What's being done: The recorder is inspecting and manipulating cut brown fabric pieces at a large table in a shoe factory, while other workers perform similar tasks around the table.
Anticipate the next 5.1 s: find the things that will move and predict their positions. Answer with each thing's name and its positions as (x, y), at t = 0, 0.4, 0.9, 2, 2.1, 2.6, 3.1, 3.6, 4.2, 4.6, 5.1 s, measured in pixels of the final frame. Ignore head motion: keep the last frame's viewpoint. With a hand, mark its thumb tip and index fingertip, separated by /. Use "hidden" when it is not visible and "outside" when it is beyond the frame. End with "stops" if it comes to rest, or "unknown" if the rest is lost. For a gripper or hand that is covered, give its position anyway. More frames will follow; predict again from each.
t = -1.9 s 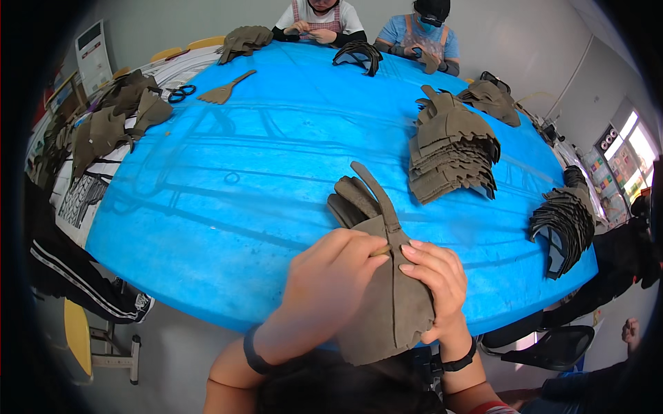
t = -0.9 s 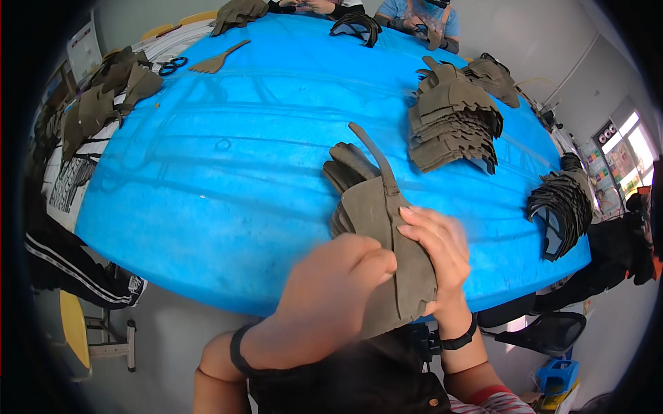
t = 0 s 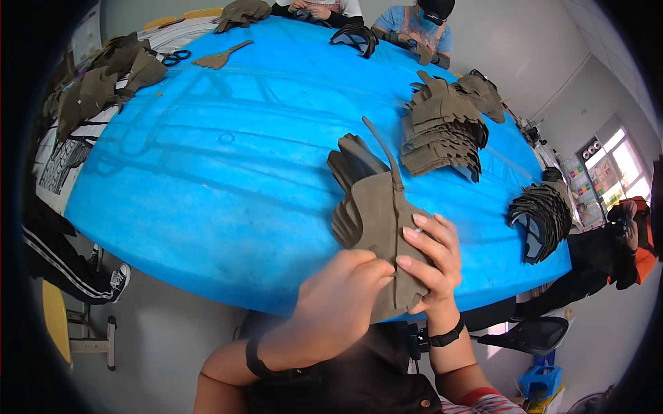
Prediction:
stack of brown fabric pieces: (348, 199) (347, 203) (341, 205) (343, 203) (344, 204) (344, 206) (342, 205) (343, 204) (342, 205) (351, 168) (347, 169)
left hand: (384, 275)/(387, 267) (379, 293)/(384, 287) (386, 319)/(395, 317) (380, 281)/(388, 272) (379, 287)/(388, 279) (380, 273)/(388, 265) (383, 324)/(395, 323) (359, 360)/(360, 368) (354, 294)/(353, 303) (378, 211)/(377, 204) (377, 214)/(379, 203)
right hand: (405, 293)/(397, 253) (395, 274)/(395, 252) (399, 267)/(393, 245) (397, 298)/(398, 251) (396, 297)/(397, 251) (398, 269)/(396, 248) (401, 265)/(395, 249) (399, 261)/(393, 242) (403, 267)/(402, 253) (405, 289)/(405, 263) (381, 280)/(408, 254)

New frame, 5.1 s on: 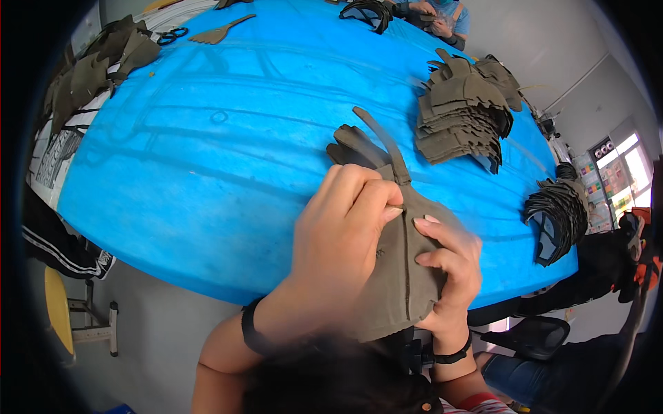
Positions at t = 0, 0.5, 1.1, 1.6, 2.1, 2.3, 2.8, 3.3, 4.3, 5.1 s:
brown fabric shoe piece with strap: (400, 246) (399, 249) (397, 240) (395, 245) (395, 243) (399, 246) (368, 207) (380, 181) (323, 147) (323, 147)
stack of brown fabric pieces: (354, 155) (348, 176) (346, 211) (341, 215) (341, 209) (347, 209) (354, 220) (387, 219) (306, 181) (306, 181)
small yellowish rubber eraser: hidden hidden hidden hidden hidden hidden hidden hidden (228, 189) (306, 179)
left hand: (388, 210)/(391, 198) (392, 254)/(397, 242) (393, 366)/(405, 366) (389, 368)/(399, 369) (390, 389)/(385, 392) (385, 405)/(375, 399) (364, 316)/(353, 311) (304, 265)/(320, 265) (233, 187)/(215, 166) (305, 230)/(296, 217)
right hand: (389, 288)/(421, 260) (384, 279)/(422, 258) (389, 270)/(427, 255) (387, 269)/(424, 248) (390, 266)/(422, 243) (396, 267)/(423, 246) (387, 250)/(388, 185) (398, 256)/(425, 183) (359, 196)/(353, 183) (327, 232)/(317, 230)

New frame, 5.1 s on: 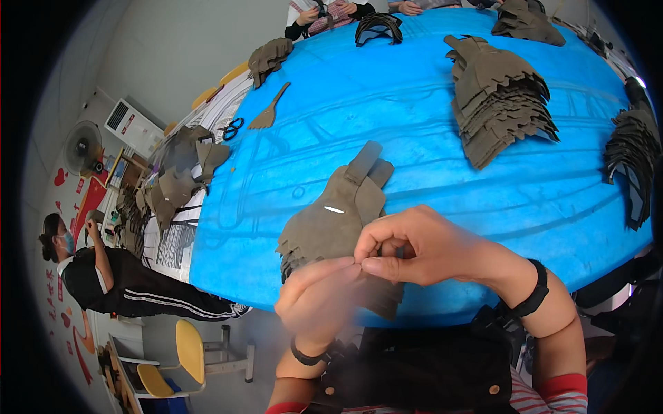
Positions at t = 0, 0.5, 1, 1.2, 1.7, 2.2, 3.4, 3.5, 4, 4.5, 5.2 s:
brown fabric shoe piece with strap: (340, 226) (339, 237) (341, 246) (344, 238) (338, 232) (334, 242) (332, 248) (335, 249) (331, 251) (327, 256) (327, 256)
small yellowish rubber eraser: (351, 241) (379, 226) (362, 228) (365, 216) (356, 213) (346, 237) hidden hidden (358, 261) (364, 274) (373, 292)
left hand: (360, 273)/(347, 269) (316, 258)/(315, 253) (319, 256)/(315, 233) (329, 244)/(328, 220) (325, 261)/(319, 222) (319, 258)/(324, 223) (324, 257)/(322, 219) (325, 256)/(323, 218) (325, 251)/(323, 216) (322, 255)/(321, 219) (324, 254)/(317, 223)
right hand: (368, 275)/(366, 273) (386, 228)/(378, 227) (370, 229)/(368, 223) (372, 215)/(372, 210) (368, 215)/(368, 210) (357, 237)/(354, 233) (364, 308)/(356, 311) (364, 314)/(355, 315) (370, 266)/(360, 256) (366, 316)/(356, 305) (379, 292)/(367, 289)

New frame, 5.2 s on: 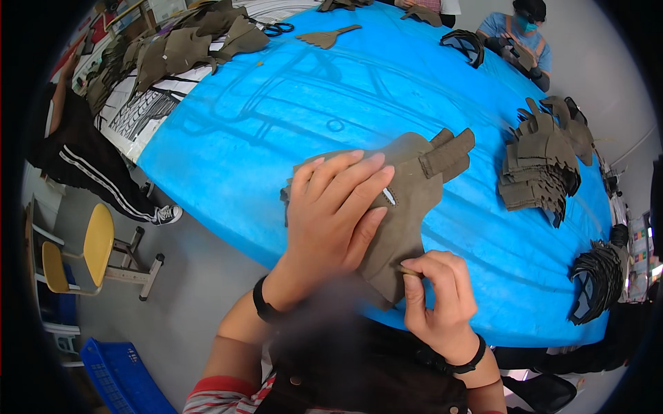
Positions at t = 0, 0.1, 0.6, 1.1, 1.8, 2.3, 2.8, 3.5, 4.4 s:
brown fabric shoe piece with strap: (394, 212) (394, 209) (393, 195) (390, 198) (416, 269) (382, 268) (367, 269) (388, 282) (398, 273)
stack of brown fabric pieces: (363, 230) (363, 230) (363, 230) (340, 219) (423, 202) (391, 204) (380, 209) (389, 213) (410, 200)
small yellowish rubber eraser: (407, 271) (405, 268) (414, 258) (411, 233) (406, 197) (322, 161) (288, 241) hidden hidden
left hand: (375, 206)/(385, 169) (370, 215)/(382, 185) (413, 279)/(406, 240) (343, 253)/(339, 250) (403, 179)/(401, 188) (308, 154)/(314, 157) (273, 232)/(299, 236) (363, 259)/(359, 255) (382, 245)/(377, 242)
right hand: (408, 273)/(408, 266) (410, 267)/(411, 259) (417, 257)/(421, 250) (429, 210)/(439, 172) (448, 302)/(472, 273) (388, 247)/(378, 217) (387, 250)/(381, 234) (393, 258)/(389, 252) (409, 255)/(402, 248)

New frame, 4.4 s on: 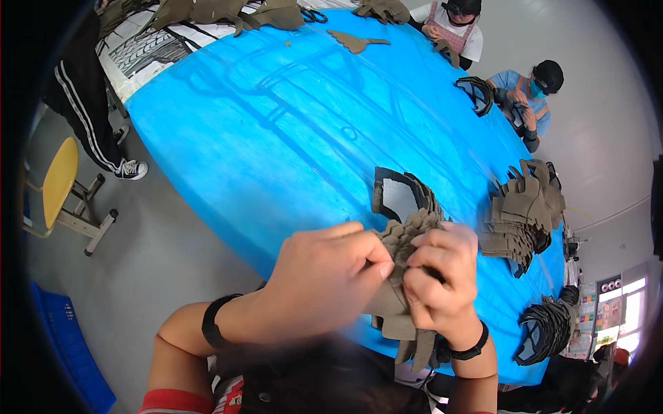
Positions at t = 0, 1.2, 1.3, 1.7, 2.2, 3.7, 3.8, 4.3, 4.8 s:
brown fabric shoe piece with strap: (394, 296) (382, 282) (382, 282) (381, 283) (389, 286) (400, 294) (402, 296) (408, 303) (414, 307)
left hand: (384, 267)/(380, 263) (383, 238)/(377, 255) (381, 239)/(378, 255) (387, 247)/(379, 260) (393, 244)/(382, 259) (384, 261)/(371, 265) (387, 264)/(375, 264) (392, 273)/(383, 272) (391, 285)/(388, 281)
right hand: (404, 280)/(401, 273) (388, 255)/(396, 233) (387, 255)/(396, 232) (391, 261)/(396, 229) (398, 260)/(400, 227) (407, 256)/(415, 255) (409, 261)/(418, 260) (414, 269)/(423, 262) (414, 286)/(413, 277)

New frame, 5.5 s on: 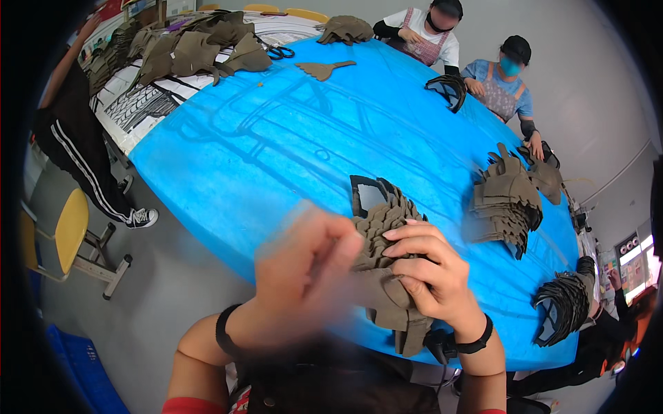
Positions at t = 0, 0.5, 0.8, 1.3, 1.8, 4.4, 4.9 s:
brown fabric shoe piece with strap: (392, 300) (404, 305) (410, 300) (515, 240) (579, 247) (591, 268) (562, 259)
left hand: (360, 238)/(349, 248) (392, 281)/(387, 275) (395, 263)/(383, 271) (376, 271)/(369, 244) (357, 262)/(353, 259) (331, 231)/(321, 231) unknown
right hand: (394, 274)/(391, 269) (415, 277)/(412, 271) (421, 269)/(417, 258) (549, 229)/(539, 221) (602, 245)/(597, 241) (628, 251)/(617, 241) (616, 241)/(598, 239)

